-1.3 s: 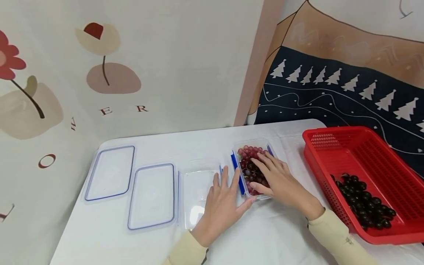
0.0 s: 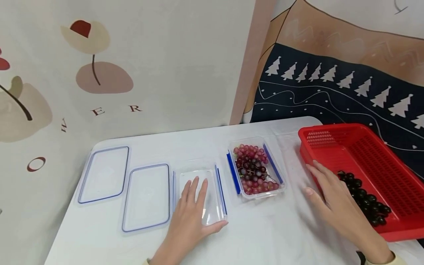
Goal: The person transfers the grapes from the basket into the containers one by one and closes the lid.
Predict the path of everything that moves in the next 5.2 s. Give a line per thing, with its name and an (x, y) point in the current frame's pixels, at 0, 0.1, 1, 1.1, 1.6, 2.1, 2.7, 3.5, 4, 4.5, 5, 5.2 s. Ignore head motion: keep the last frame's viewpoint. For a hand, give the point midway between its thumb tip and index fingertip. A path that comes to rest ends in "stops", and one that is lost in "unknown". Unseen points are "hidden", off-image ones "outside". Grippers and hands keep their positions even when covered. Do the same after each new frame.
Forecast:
bunch of black grapes: (358, 194) (358, 194) (358, 194) (358, 194) (342, 187) (348, 190) (347, 188) (348, 187) (355, 179) (375, 175) (374, 180) (361, 186)
left hand: (210, 200) (209, 201) (188, 205) (186, 205) (180, 207) stops
right hand: (301, 178) (306, 176) (333, 174) (333, 175) (338, 180) (336, 191) (331, 188) (339, 180) (357, 173) (389, 166) (391, 162) (377, 161)

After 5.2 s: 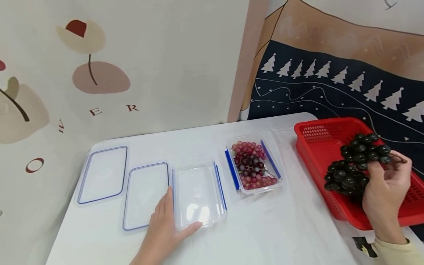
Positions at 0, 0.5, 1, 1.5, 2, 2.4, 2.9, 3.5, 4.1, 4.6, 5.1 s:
bunch of black grapes: (355, 166) (302, 162) (262, 166) (226, 174) (201, 186) (194, 192) (188, 194) stops
right hand: (371, 153) (314, 148) (271, 149) (231, 157) (201, 167) (190, 173) (180, 174) (185, 192) (185, 192) (182, 187) (184, 184)

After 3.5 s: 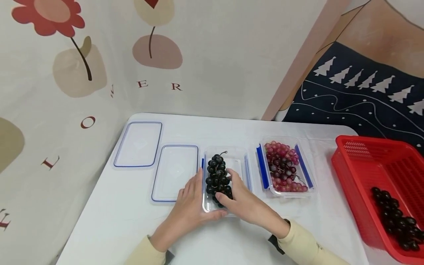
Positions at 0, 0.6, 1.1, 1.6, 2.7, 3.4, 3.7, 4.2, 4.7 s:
right hand: (217, 179) (217, 179) (215, 174) (217, 172) (204, 169) (201, 173) (201, 174) (203, 168) (207, 166)

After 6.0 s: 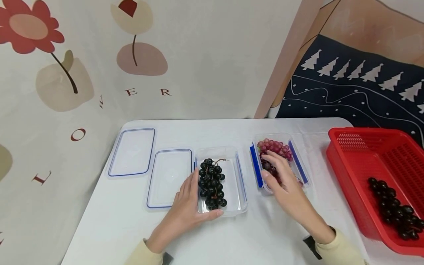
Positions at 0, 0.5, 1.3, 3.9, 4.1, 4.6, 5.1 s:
bunch of black grapes: (393, 209) (393, 209) (393, 209) hidden (397, 188) (404, 177) (412, 169)
right hand: (257, 164) (304, 163) (366, 174) unknown

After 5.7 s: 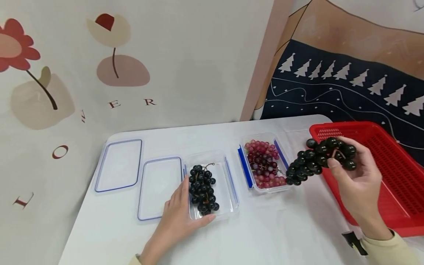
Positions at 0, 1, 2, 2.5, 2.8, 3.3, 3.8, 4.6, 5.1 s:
bunch of black grapes: (319, 158) (233, 174) (216, 177) (210, 176) (208, 176) (207, 177) (207, 174) (210, 162) (210, 162)
right hand: (333, 151) (242, 162) (221, 161) (209, 155) (206, 156) (207, 164) (208, 171) (188, 183) (184, 187)

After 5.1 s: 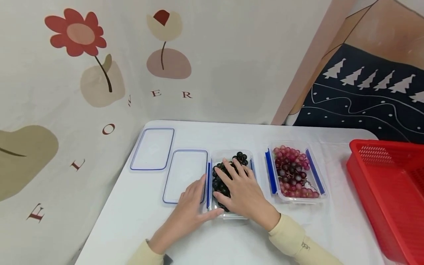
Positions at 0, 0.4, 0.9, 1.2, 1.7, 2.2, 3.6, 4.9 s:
clear lid with blue rim: (186, 177) (186, 177) (186, 177) (186, 177) (186, 180) (181, 182) (193, 175) (223, 175)
left hand: (207, 190) (176, 178) (157, 179) (158, 177) (159, 177) (155, 176) (165, 168) (195, 165)
right hand: (209, 181) (209, 180) (214, 180) (219, 181) (229, 184) (236, 190) (242, 188) (251, 168)

